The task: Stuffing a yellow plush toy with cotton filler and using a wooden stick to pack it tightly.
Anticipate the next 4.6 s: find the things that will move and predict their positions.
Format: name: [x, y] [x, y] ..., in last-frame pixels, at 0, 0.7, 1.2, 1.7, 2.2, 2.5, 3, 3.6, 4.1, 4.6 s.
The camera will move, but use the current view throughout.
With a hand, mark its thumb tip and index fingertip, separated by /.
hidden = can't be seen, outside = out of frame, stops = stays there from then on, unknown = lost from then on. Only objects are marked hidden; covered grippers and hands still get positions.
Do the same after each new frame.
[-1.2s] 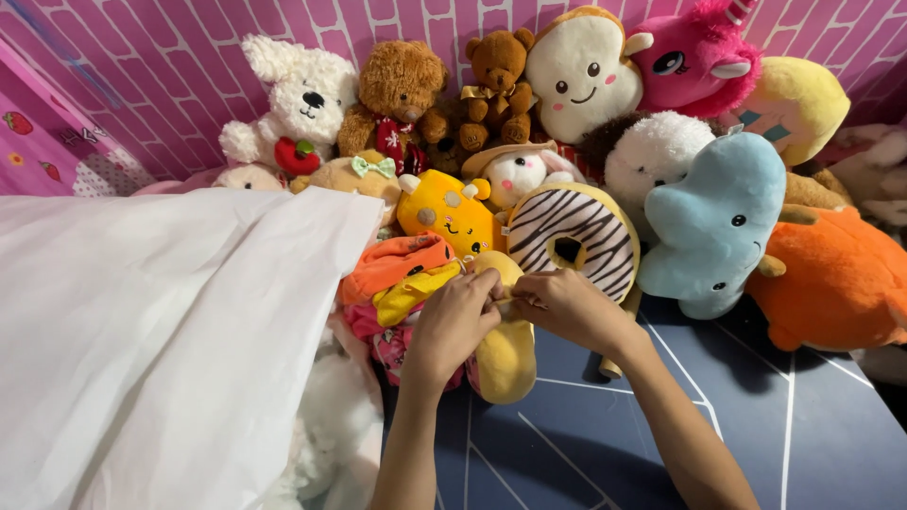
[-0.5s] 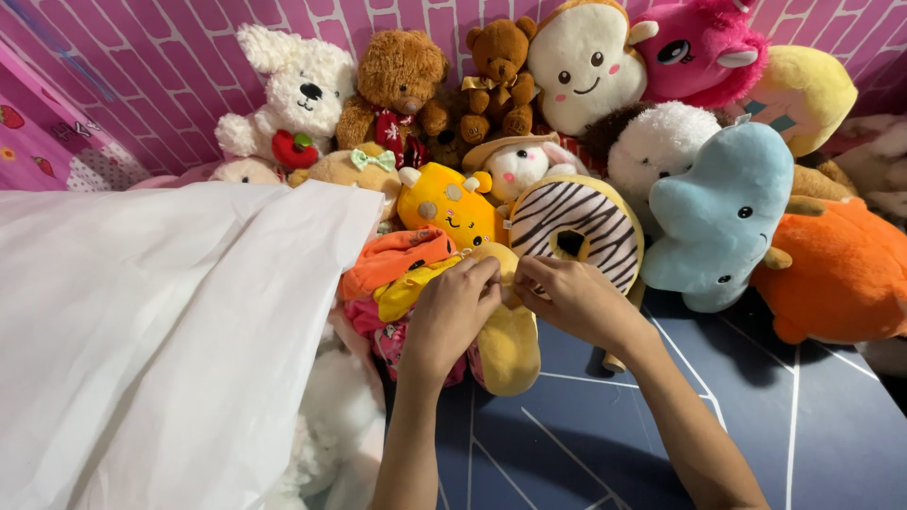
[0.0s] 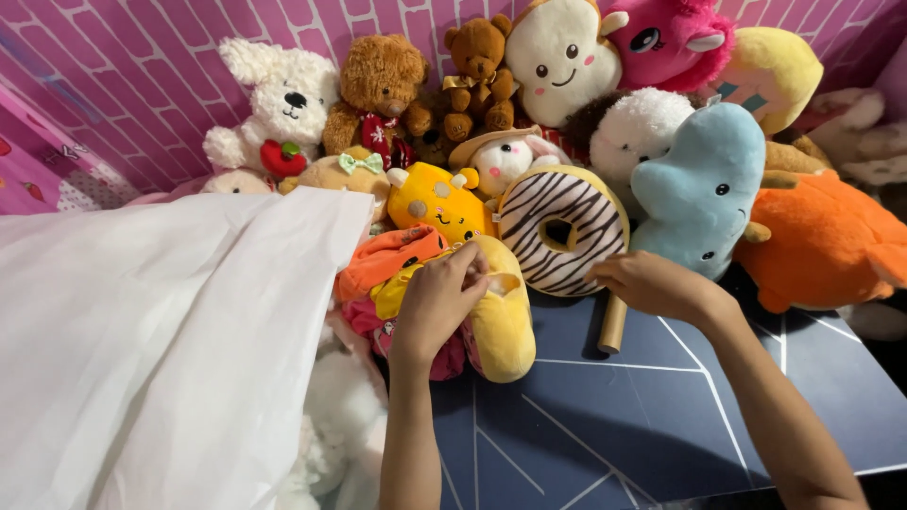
brown wooden stick: [615, 316] [663, 302] [582, 289] [570, 286] [516, 290] [553, 306] [521, 318] [539, 326] [530, 314] [536, 339]
left hand: [486, 282]/[485, 276] [491, 274]/[481, 275] [481, 264]/[479, 271] [480, 268]/[474, 275] [474, 261]/[468, 268] [476, 264]/[472, 271] [486, 275]/[479, 282] [478, 270]/[482, 273] stops
right hand: [602, 281]/[588, 282] [666, 299]/[676, 321] [603, 286]/[612, 312] [579, 292]/[591, 317] [500, 290]/[508, 311] [563, 322]/[566, 343] [497, 328]/[508, 340] [541, 352]/[538, 361] [522, 323]/[511, 325] [531, 368]/[520, 353]

